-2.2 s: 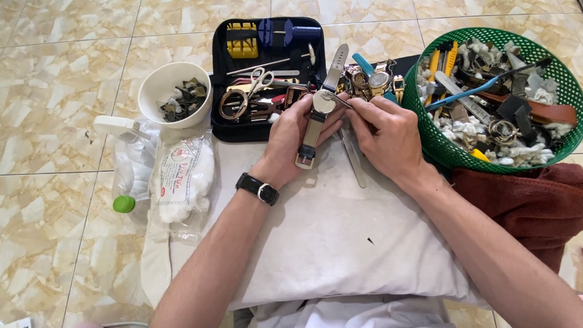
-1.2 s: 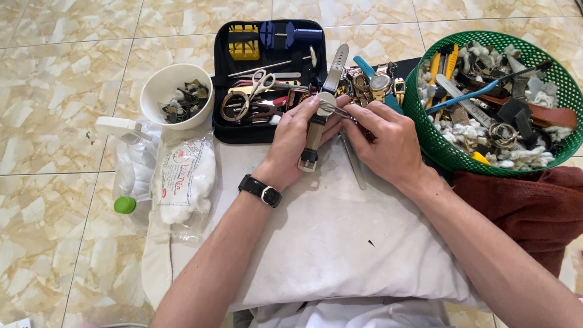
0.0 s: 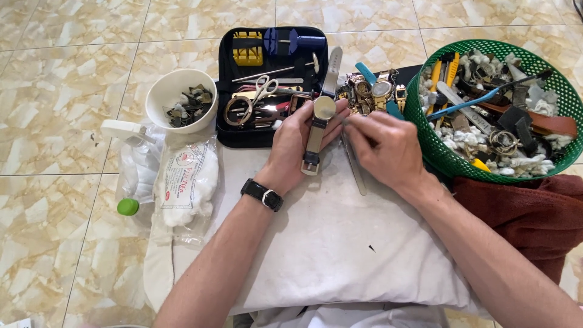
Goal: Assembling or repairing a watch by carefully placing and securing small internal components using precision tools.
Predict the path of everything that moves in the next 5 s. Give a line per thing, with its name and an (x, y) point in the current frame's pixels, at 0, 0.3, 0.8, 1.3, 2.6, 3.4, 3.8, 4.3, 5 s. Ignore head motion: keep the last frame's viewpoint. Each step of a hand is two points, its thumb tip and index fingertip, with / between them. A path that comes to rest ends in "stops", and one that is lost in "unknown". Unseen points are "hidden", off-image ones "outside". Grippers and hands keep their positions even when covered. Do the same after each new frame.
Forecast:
dark metal tweezers: (359, 129) (356, 131) (347, 126) (349, 130) (357, 118) stops
small soiled cotton wad: hidden hidden (322, 113) hidden hidden (333, 97) stops
left hand: (308, 99)/(335, 98) (309, 99)/(336, 102) (307, 98)/(334, 97) (304, 101)/(327, 94) (310, 101)/(325, 88) (315, 106)/(327, 98) stops
right hand: (350, 124)/(346, 120) (346, 124)/(341, 120) (346, 125)/(341, 120) (348, 127)/(341, 123) (353, 118)/(348, 113) (356, 114)/(350, 108) (356, 114)/(348, 110) (354, 116)/(347, 110) (354, 114)/(350, 105)

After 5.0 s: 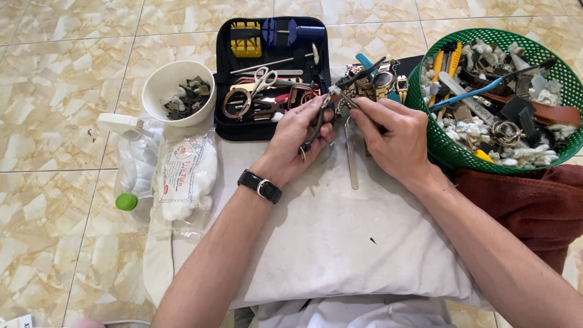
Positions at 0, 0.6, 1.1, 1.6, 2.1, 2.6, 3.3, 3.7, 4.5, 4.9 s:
blue-dial watch with black leather strap: (331, 97) (331, 98) (331, 96) (328, 101) (329, 104) (328, 111) stops
dark metal tweezers: (359, 108) (357, 118) (357, 108) (368, 100) (359, 108) (358, 106) (362, 101) (362, 112) (365, 103) (363, 108)
small soiled cotton wad: (334, 89) (334, 89) (334, 89) (346, 81) (334, 89) (334, 87) (340, 82) (341, 82) (343, 82) (341, 88)
left hand: (317, 97)/(330, 94) (318, 95)/(330, 99) (318, 94)/(332, 93) (318, 97)/(330, 93) (329, 108)/(324, 82) (325, 109)/(327, 84) (327, 110)/(329, 85) (328, 113)/(326, 88) (327, 109)/(329, 86) (325, 108)/(328, 84)
right hand: (354, 108)/(350, 99) (350, 113)/(344, 106) (356, 108)/(349, 100) (365, 100)/(359, 90) (357, 107)/(351, 99) (356, 106)/(350, 97) (361, 102)/(354, 94) (355, 109)/(348, 103) (362, 104)/(357, 96) (360, 107)/(355, 98)

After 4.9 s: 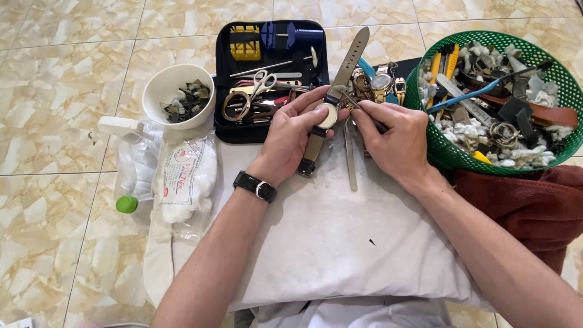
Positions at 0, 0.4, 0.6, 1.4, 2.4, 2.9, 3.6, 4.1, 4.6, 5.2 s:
blue-dial watch with black leather strap: (326, 115) (319, 106) (319, 104) (312, 107) (356, 58) (451, 63) (483, 99) (488, 103) stops
dark metal tweezers: (362, 109) (362, 109) (356, 112) (349, 115) (350, 135) (343, 119) (341, 120) (344, 117) (348, 114) (354, 110)
small soiled cotton wad: (340, 89) hidden hidden hidden hidden (328, 106) (327, 107) (327, 104) (328, 100) (335, 93)
left hand: (324, 110)/(327, 86) (314, 98)/(319, 79) (308, 99)/(319, 86) (293, 78)/(330, 89) (374, 69)/(370, 54) (458, 75)/(454, 56) (499, 106)/(491, 79) (401, 90)/(413, 75) (309, 116)/(318, 103) (327, 116)/(324, 93)
right hand: (358, 108)/(354, 100) (360, 107)/(355, 98) (354, 112)/(349, 104) (348, 121)/(349, 111) (342, 142)/(338, 131) (337, 141)/(337, 137) (335, 141)/(335, 138) (354, 142)/(356, 132) (353, 117)/(353, 107) (356, 110)/(357, 103)

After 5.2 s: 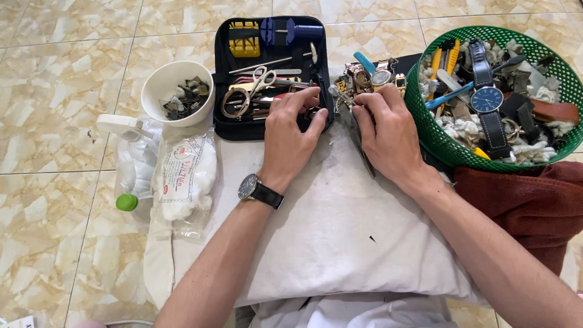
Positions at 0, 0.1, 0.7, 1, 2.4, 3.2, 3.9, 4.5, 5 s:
dark metal tweezers: (352, 107) (351, 106) (354, 105) (354, 109) (353, 105) (346, 108) (350, 111) (341, 102) (341, 102)
flat silver tweezers: (362, 152) (362, 152) (362, 152) (362, 152) (362, 152) (362, 152) (362, 152) (357, 130) (354, 114)
white cotton ball: hidden hidden hidden hidden (277, 115) (295, 87) (274, 117) stops
small soiled cotton wad: (332, 90) (330, 93) (311, 89) hidden hidden hidden hidden hidden hidden
left hand: (325, 113)/(321, 90) (328, 109)/(322, 84) (313, 88)/(314, 102) (323, 98)/(319, 94) (284, 117)/(274, 110) (295, 89)/(297, 81) (284, 121)/(279, 116) (302, 120)/(292, 118) (304, 119)/(291, 119)
right hand: (354, 107)/(355, 100) (356, 104)/(353, 100) (359, 102)/(357, 102) (355, 108)/(354, 108) (349, 110)/(348, 99) (346, 114)/(343, 104) (349, 110)/(350, 94) (348, 135)/(356, 122) (360, 123)/(366, 120)

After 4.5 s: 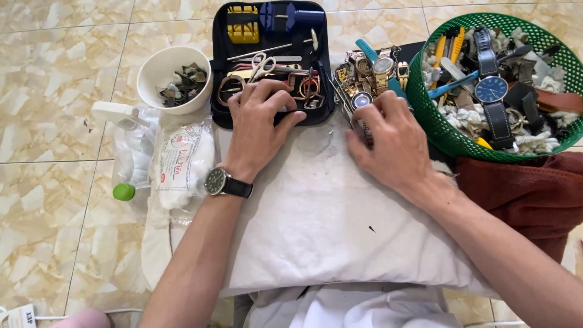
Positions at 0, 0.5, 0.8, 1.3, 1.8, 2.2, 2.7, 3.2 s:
flat silver tweezers: (359, 126) (356, 108) (352, 92) (347, 90) (345, 89) hidden hidden hidden
left hand: (303, 114)/(293, 112) (306, 114)/(293, 114) (307, 114)/(296, 103) (330, 117)/(327, 108) (348, 122)/(352, 96) (346, 116)/(344, 87) (371, 102)/(375, 88) (386, 118)/(395, 114)
right hand: (350, 130)/(358, 117) (363, 118)/(368, 115) (364, 115)/(369, 109) (365, 115)/(365, 96) (354, 131)/(350, 109) (363, 119)/(358, 110) (349, 136)/(350, 100) (343, 169)/(339, 132)

